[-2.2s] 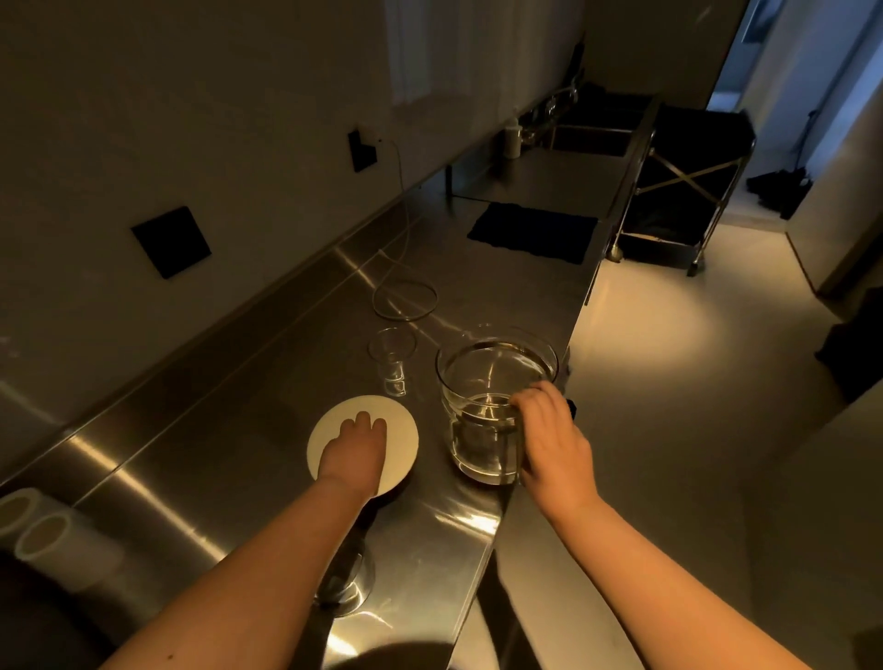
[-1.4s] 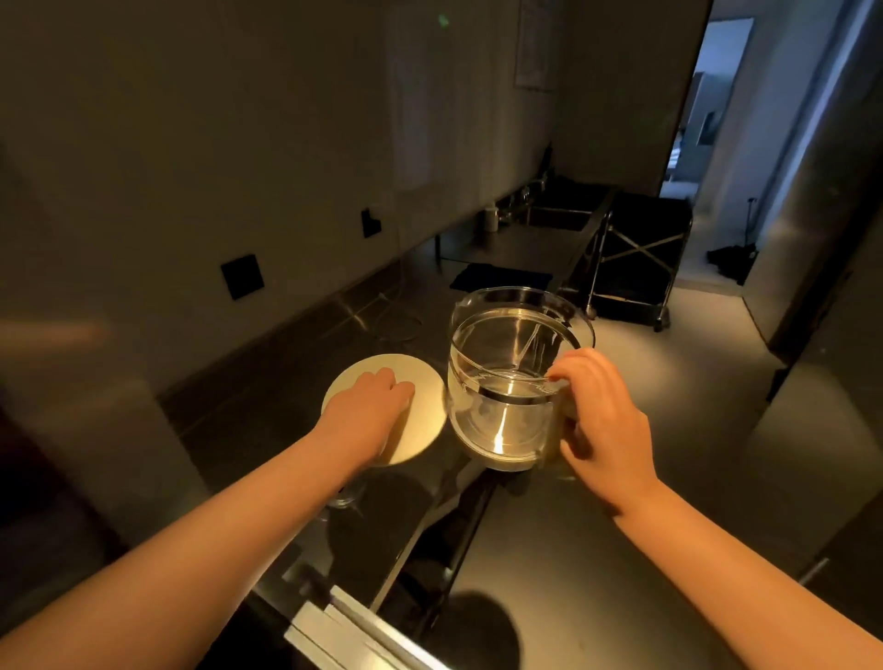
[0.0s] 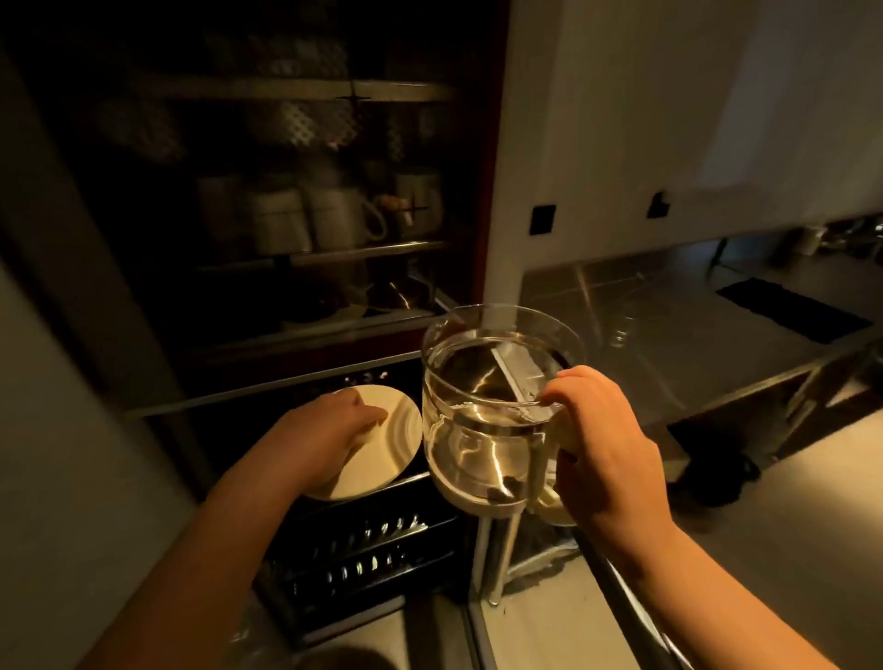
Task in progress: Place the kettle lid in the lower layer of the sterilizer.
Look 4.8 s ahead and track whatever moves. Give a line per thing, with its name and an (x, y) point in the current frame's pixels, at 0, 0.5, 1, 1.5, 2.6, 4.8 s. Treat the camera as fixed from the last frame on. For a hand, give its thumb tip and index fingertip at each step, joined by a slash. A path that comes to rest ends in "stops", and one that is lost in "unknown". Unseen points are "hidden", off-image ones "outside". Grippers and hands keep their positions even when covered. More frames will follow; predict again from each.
round white kettle lid: (364, 441) (283, 528) (285, 547) (329, 479) (385, 430) (408, 414)
glass kettle with white handle and base: (497, 412) (415, 506) (413, 534) (432, 496) (446, 461) (447, 468)
left hand: (364, 426)/(394, 398) (284, 529)/(315, 483) (287, 556)/(313, 504) (330, 480)/(355, 450) (377, 431)/(399, 410) (405, 453)/(419, 422)
right hand: (543, 418)/(535, 396) (432, 545)/(434, 497) (426, 583)/(430, 526) (442, 563)/(444, 498) (452, 492)/(462, 462) (449, 497)/(460, 468)

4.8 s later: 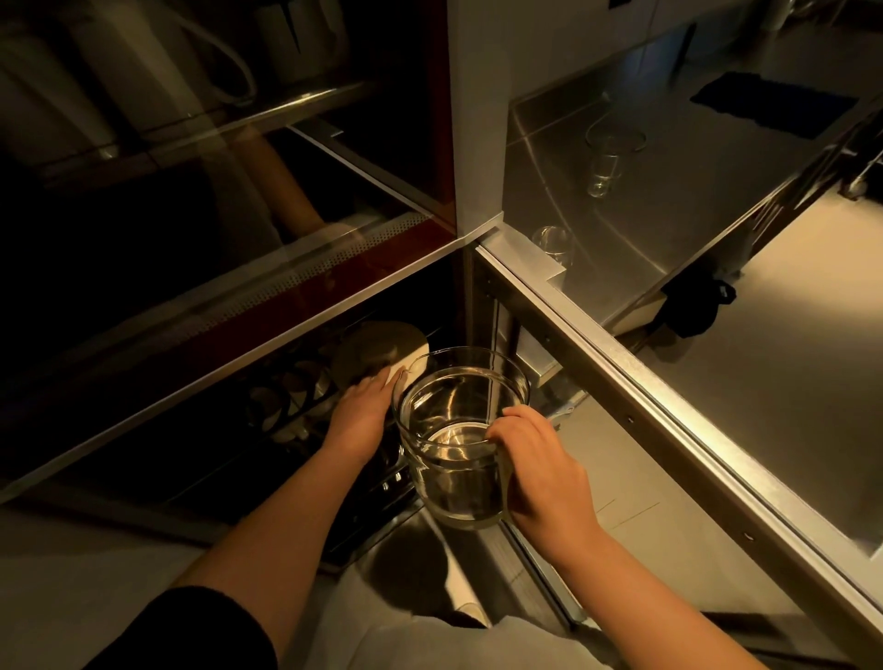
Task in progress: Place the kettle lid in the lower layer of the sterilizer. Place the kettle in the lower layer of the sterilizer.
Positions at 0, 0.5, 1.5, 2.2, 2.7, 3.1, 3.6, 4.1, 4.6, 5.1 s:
round white kettle lid: (381, 359) (383, 348) (372, 329) (361, 335) stops
glass kettle with white handle and base: (461, 437) (459, 444) (457, 435) (443, 433) (418, 425) (417, 440) (422, 475) (415, 480) (411, 479) (430, 490)
left hand: (390, 404)/(397, 361) (404, 380)/(406, 352) (400, 394)/(398, 370) (425, 458)/(446, 419) (447, 448)/(428, 447) (442, 451)/(423, 452) (450, 465)/(453, 378) (429, 457)/(424, 409) (415, 453)/(428, 406) (417, 458)/(439, 407)
right hand: (474, 470)/(479, 433) (475, 480)/(481, 439) (476, 473)/(479, 434) (459, 465)/(462, 427) (462, 454)/(464, 388) (462, 476)/(474, 432) (459, 453)/(431, 434) (453, 473)/(453, 432) (441, 449)/(447, 419) (433, 434)/(433, 402)

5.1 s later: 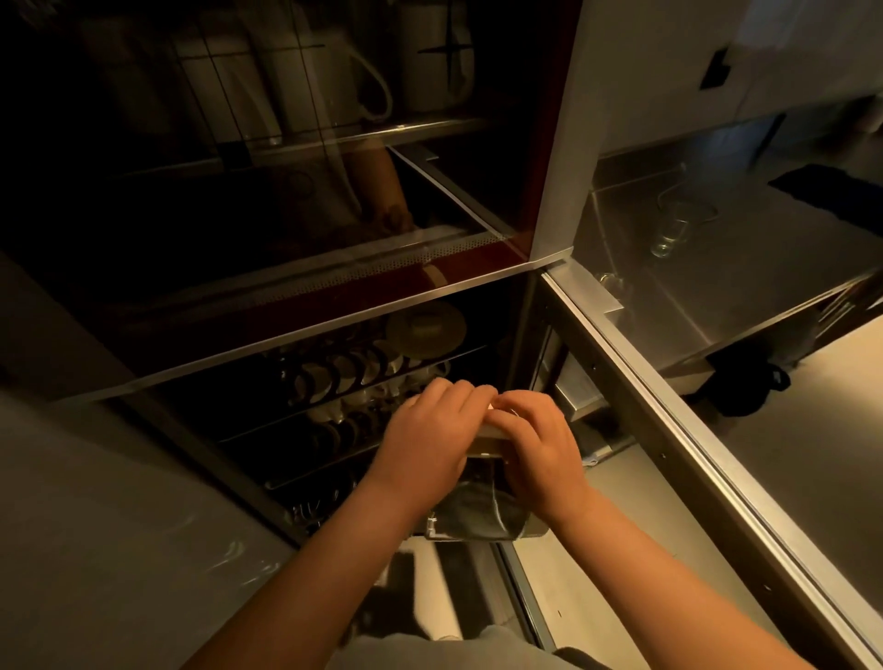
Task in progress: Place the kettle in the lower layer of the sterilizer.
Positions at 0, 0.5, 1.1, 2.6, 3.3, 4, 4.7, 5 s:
glass kettle with white handle and base: (466, 472) (466, 475) (469, 478) (446, 451) (403, 429) (347, 412) (329, 399) (318, 401)
left hand: (458, 443)/(487, 402) (449, 431)/(460, 395) (466, 446)/(476, 396) (473, 448)/(457, 406) (428, 478)/(415, 419) (361, 453)/(329, 417) (337, 438)/(303, 406) (329, 447)/(292, 416)
right hand: (477, 425)/(486, 392) (480, 446)/(482, 388) (494, 456)/(474, 392) (453, 439)/(472, 389) (408, 441)/(412, 397) (362, 450)/(333, 400) (340, 440)/(308, 391) (324, 441)/(289, 391)

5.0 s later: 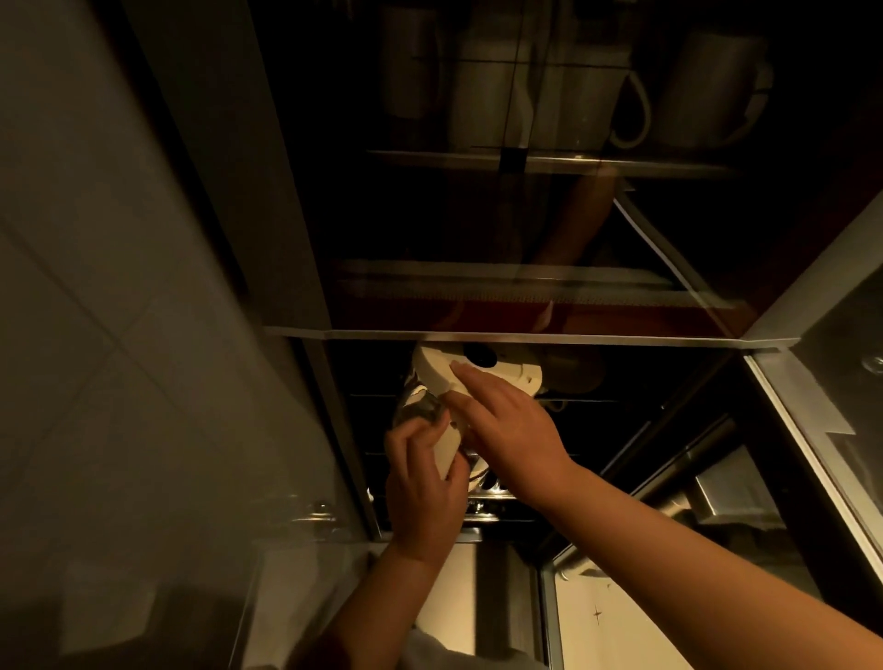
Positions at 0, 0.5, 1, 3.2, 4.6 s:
glass kettle with white handle and base: (466, 405) (475, 406) (497, 405) (476, 375) (484, 366)
left hand: (458, 451)/(444, 412) (464, 443)/(451, 411) (469, 467)/(460, 423) (484, 422)/(481, 358) (475, 464)/(489, 392)
right hand: (457, 444)/(447, 387) (464, 443)/(463, 385) (471, 442)/(472, 398) (444, 444)/(487, 377) (490, 461)/(497, 389)

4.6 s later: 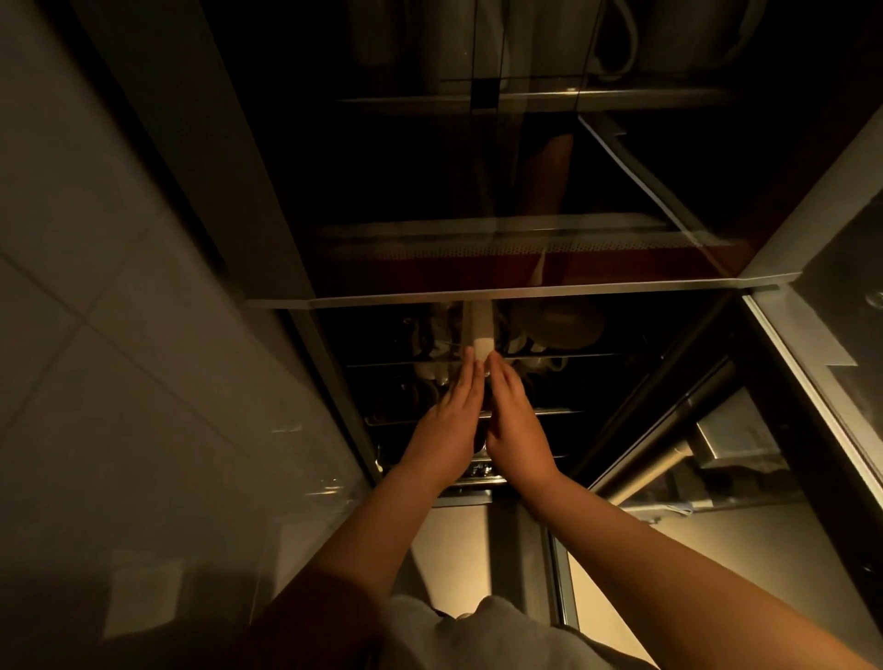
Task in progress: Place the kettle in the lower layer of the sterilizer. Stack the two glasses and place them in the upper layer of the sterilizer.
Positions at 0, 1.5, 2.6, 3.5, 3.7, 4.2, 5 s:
clear drinking glass: (875, 297) (875, 297) (875, 297) (875, 297) (875, 297) outside (863, 341)
clear drinking glass: hidden (775, 339) (775, 339) (775, 339) (775, 339) (775, 339) (794, 341)
left hand: (474, 426)/(483, 353) (794, 408)/(824, 337) (878, 348)/outside (842, 344)/(850, 318) (845, 331)/(850, 303) (846, 337)/(843, 294) (842, 342)/(850, 280)
right hand: (490, 421)/(491, 350) (833, 449)/outside (861, 374)/(839, 368) (862, 336)/outside outside outside outside

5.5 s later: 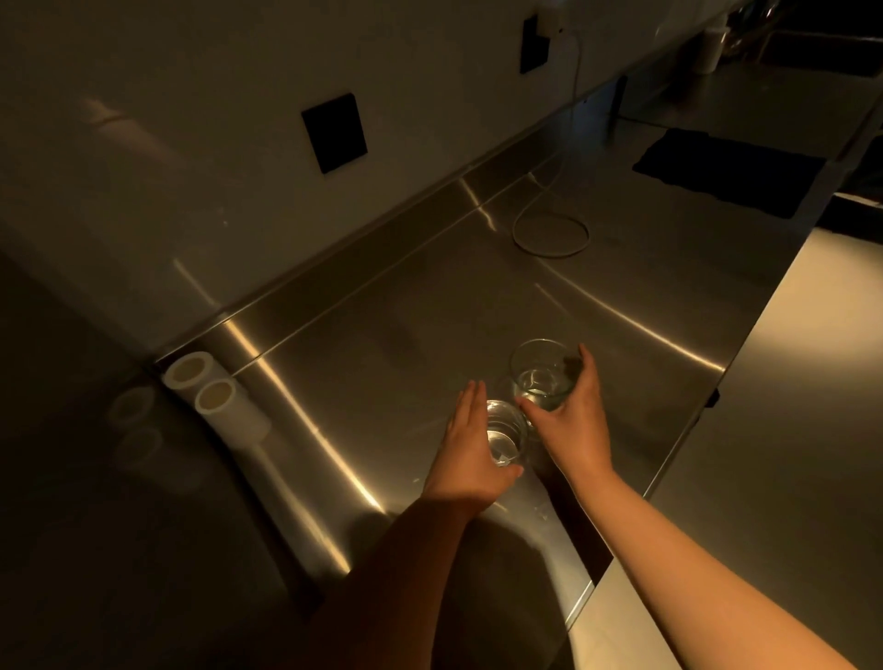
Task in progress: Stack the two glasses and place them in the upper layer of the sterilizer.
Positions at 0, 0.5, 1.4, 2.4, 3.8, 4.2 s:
clear drinking glass: (541, 376) (552, 367) (507, 407) (507, 411) outside hidden
clear drinking glass: (499, 432) (505, 435) (499, 446) (502, 449) (458, 646) outside
left hand: (521, 461)/(478, 375) (527, 462)/(481, 381) (511, 454)/(451, 383) (501, 457)/(450, 386) outside unknown
right hand: (513, 397)/(579, 343) (518, 400)/(593, 329) (486, 453)/(530, 365) (479, 463)/(517, 386) unknown

